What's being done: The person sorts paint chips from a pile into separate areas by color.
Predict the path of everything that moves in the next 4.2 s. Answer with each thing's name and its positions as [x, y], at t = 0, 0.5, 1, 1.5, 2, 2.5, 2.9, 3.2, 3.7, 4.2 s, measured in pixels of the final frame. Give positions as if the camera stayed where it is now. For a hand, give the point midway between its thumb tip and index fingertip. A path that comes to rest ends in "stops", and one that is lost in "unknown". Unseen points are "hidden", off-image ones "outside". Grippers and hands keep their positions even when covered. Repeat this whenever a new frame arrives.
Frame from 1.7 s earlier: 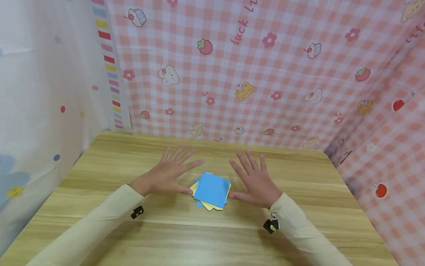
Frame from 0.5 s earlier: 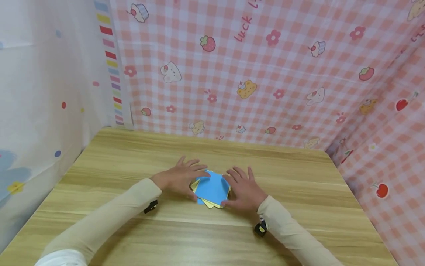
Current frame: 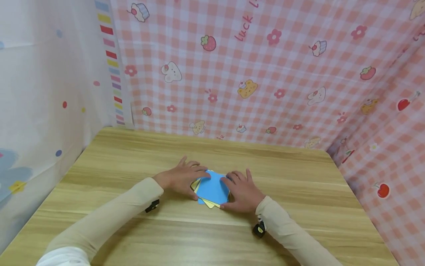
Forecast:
blue square paint chip: [213, 188] [214, 185] [213, 179] [211, 176] [227, 173] [237, 177] [246, 181] [251, 184] [258, 192] [258, 200]
left hand: [204, 185] [206, 182] [204, 178] [200, 175] [216, 172] [225, 173] [233, 176] [238, 178] [244, 185] [245, 194]
right hand: [219, 189] [220, 186] [221, 182] [219, 178] [234, 176] [244, 179] [253, 182] [259, 184] [265, 190] [265, 197]

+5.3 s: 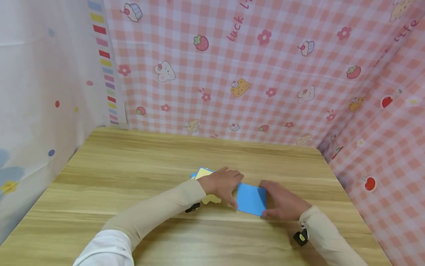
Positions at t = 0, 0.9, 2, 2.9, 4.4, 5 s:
yellow square paint chip: [207, 186] [207, 186] [207, 186] [208, 185] [210, 180] [199, 175]
left hand: [239, 189] [216, 163] [197, 171] [200, 182] [201, 179] [189, 170]
right hand: [258, 194] [244, 177] [223, 178] [219, 185] [219, 180] [210, 174]

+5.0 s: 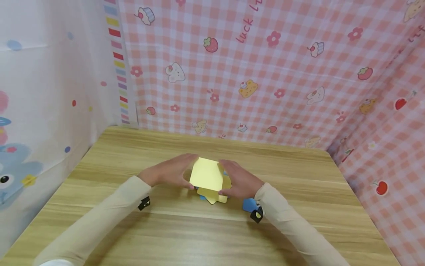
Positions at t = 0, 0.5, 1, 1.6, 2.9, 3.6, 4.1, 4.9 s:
yellow square paint chip: [207, 174] [190, 173] [172, 175] [162, 181] [156, 190] stops
left hand: [197, 169] [180, 169] [161, 172] [153, 179] [148, 187] [146, 188] [146, 186] [158, 169]
right hand: [218, 174] [201, 173] [184, 173] [175, 178] [167, 186] [166, 187] [166, 185] [182, 169]

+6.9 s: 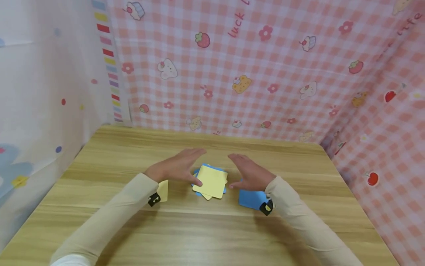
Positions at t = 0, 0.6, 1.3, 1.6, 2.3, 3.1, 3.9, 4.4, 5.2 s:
yellow square paint chip: [211, 182] [211, 182] [210, 182] [210, 182] [210, 178] [198, 172] [188, 169] [175, 169] [159, 175]
left hand: [204, 166] [204, 173] [203, 178] [203, 178] [201, 175] [188, 168] [177, 165] [164, 166] [149, 172]
right hand: [227, 169] [223, 177] [217, 183] [217, 183] [217, 178] [207, 172] [197, 171] [185, 170] [170, 174]

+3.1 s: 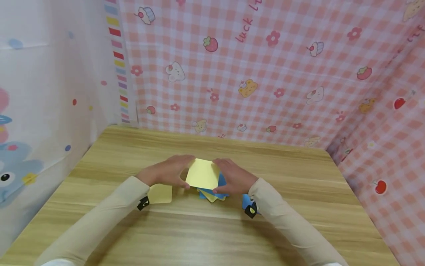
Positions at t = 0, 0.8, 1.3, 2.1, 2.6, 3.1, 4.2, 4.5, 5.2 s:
yellow square paint chip: [203, 174] [193, 171] [180, 171] [164, 176] [157, 180] [157, 185] [155, 188] stops
left hand: [193, 169] [183, 167] [170, 167] [155, 173] [149, 178] [150, 183] [147, 187] [147, 187] [156, 173]
right hand: [212, 174] [202, 173] [190, 172] [175, 175] [168, 178] [167, 182] [165, 186] [166, 186] [176, 175]

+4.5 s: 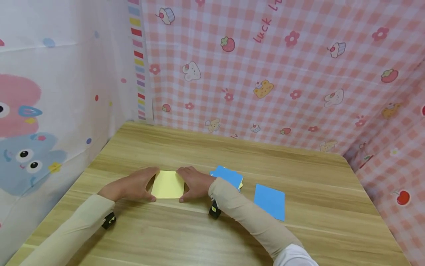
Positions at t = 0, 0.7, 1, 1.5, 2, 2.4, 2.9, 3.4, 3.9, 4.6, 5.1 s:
left hand: [161, 183] [169, 170] [177, 166] [186, 163] [193, 162] [201, 164] [212, 166] [216, 170] [218, 178] stops
right hand: [178, 183] [189, 172] [195, 169] [205, 168] [214, 169] [225, 170] [233, 172] [235, 177] [231, 182] stops

